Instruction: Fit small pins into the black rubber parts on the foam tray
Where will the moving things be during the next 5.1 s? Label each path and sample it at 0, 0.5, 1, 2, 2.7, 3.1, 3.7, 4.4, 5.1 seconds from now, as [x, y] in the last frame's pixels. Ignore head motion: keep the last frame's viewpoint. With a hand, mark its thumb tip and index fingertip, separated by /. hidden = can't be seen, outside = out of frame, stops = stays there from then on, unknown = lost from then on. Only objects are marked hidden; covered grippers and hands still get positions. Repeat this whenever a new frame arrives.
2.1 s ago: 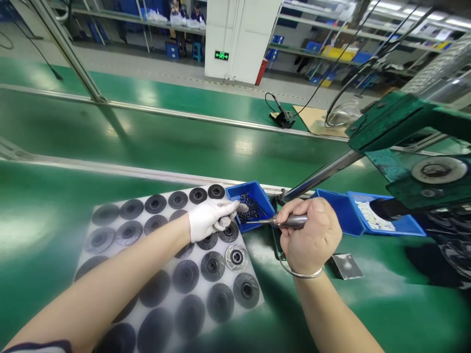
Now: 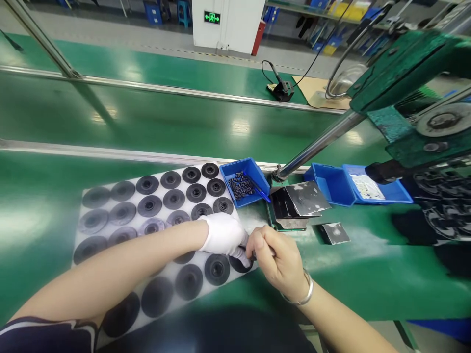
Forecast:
metal pin insertion tool: [252, 255] [256, 266] [267, 266] [254, 267] [254, 264] hidden hidden hidden [247, 266]
left hand: [246, 259]/[241, 256] [225, 165]/[231, 180] [230, 174]/[235, 175] [215, 216]/[215, 214] [214, 227]/[215, 227] [212, 226]/[213, 224] [215, 225]/[213, 220] [211, 209]/[218, 209] [218, 216]/[224, 213]
right hand: [256, 240]/[252, 256] [241, 260]/[243, 271] [270, 248]/[267, 267] [239, 266]/[248, 278] [236, 264]/[244, 274] [233, 257]/[247, 281] [236, 262]/[251, 284] [225, 265]/[253, 281] [261, 228]/[284, 259]

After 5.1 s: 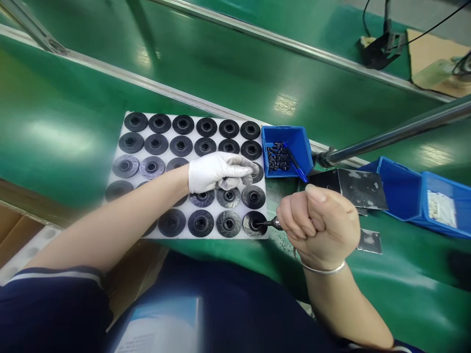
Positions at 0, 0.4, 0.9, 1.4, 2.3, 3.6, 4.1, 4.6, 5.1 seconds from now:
metal pin insertion tool: [277, 224] [277, 226] hidden hidden [321, 195] [295, 194] hidden hidden hidden
left hand: [252, 171]/[258, 171] [253, 173]/[259, 174] [256, 175]/[261, 175] [255, 175]/[261, 175] [263, 190]/[253, 183] [260, 194]/[247, 186] [248, 142]/[242, 139] [229, 127]/[226, 128] [211, 91]/[210, 95]
right hand: [314, 189]/[326, 230] [304, 201]/[318, 241] [282, 202]/[295, 235] [254, 225]/[281, 244] [412, 141]/[407, 215] [366, 168]/[354, 228] [277, 33]/[280, 104] [231, 49]/[242, 88] [216, 75]/[234, 103]

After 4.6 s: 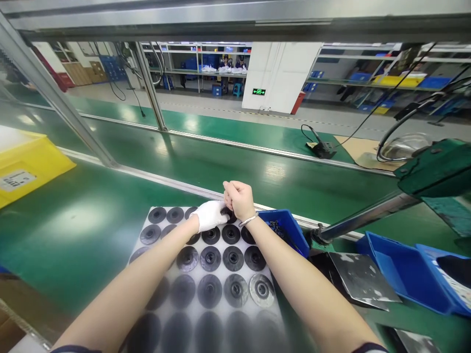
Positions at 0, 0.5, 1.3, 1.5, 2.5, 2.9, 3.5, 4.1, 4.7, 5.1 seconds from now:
metal pin insertion tool: hidden hidden [240, 219] [240, 238] hidden hidden [237, 223] [238, 242] [234, 251] hidden
left hand: [228, 216]/[226, 216] [213, 197]/[213, 198] [230, 231]/[230, 236] [241, 251]/[232, 249] [230, 241]/[224, 241] [209, 219]/[212, 212] [217, 222]/[220, 221] [226, 227]/[224, 244] [236, 243]/[233, 253] [239, 258]/[238, 254]
right hand: [225, 182]/[234, 199] [216, 194]/[229, 206] [241, 178]/[256, 200] [249, 199]/[266, 226] [224, 204]/[235, 222] [217, 213]/[231, 228] [238, 191]/[252, 213] [265, 213]/[278, 246] [252, 223]/[267, 254] [231, 224]/[244, 248]

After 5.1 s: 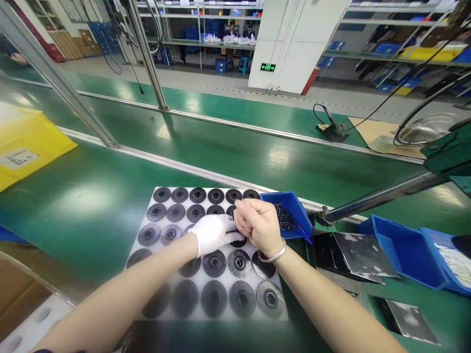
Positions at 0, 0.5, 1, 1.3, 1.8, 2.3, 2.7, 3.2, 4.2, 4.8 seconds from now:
metal pin insertion tool: hidden hidden hidden [245, 224] [245, 226] [246, 229] [246, 231] [245, 241] hidden [263, 256]
left hand: [244, 235]/[243, 232] [228, 218]/[231, 220] [222, 207]/[226, 203] [233, 218]/[234, 215] [247, 244]/[235, 237] [229, 206]/[229, 208] [241, 228]/[232, 226] [250, 249]/[239, 240] [221, 214]/[228, 210] [239, 228]/[241, 227]
right hand: [239, 201]/[251, 225] [230, 210]/[243, 228] [223, 220]/[239, 237] [251, 194]/[268, 219] [271, 215]/[290, 250] [240, 210]/[253, 232] [254, 205]/[269, 230] [261, 222]/[278, 253] [222, 254]/[242, 275] [283, 220]/[303, 255]

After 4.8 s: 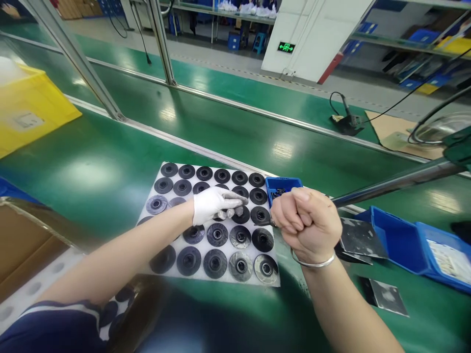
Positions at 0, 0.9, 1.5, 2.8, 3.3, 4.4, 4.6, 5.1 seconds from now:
metal pin insertion tool: [272, 223] hidden hidden [257, 261] [250, 258] hidden hidden hidden
left hand: [247, 202]/[247, 203] [254, 274]/[244, 267] [211, 218]/[218, 212] [231, 233]/[223, 247] [233, 236]/[225, 249] [221, 168]/[221, 172] [207, 154]/[210, 153] [203, 156]/[204, 164]
right hand: [298, 191]/[312, 223] [256, 256]/[275, 289] [230, 270]/[250, 288] [303, 242]/[315, 279] [294, 234]/[304, 269] [219, 141]/[227, 159] [213, 146]/[225, 161] [210, 143]/[222, 159]

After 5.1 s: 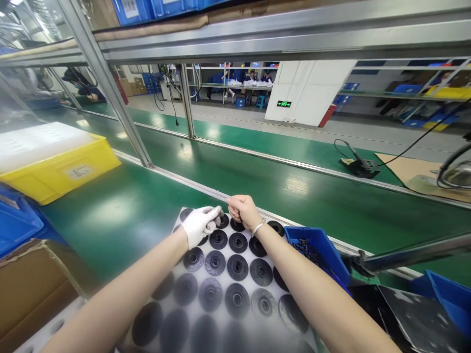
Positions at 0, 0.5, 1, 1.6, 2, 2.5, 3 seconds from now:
metal pin insertion tool: hidden [237, 227] [235, 229] [237, 230] [238, 231] [240, 232] [247, 243]
left hand: [221, 207]/[221, 214] [230, 221]/[225, 231] [235, 226]/[230, 233] [235, 239]/[236, 244] [214, 219]/[216, 213] [227, 232]/[229, 231] [235, 237]/[228, 248]
right hand: [228, 197]/[239, 211] [254, 194]/[265, 219] [248, 199]/[260, 224] [233, 212]/[242, 231] [229, 215]/[242, 231] [240, 203]/[255, 225] [271, 214]/[281, 245]

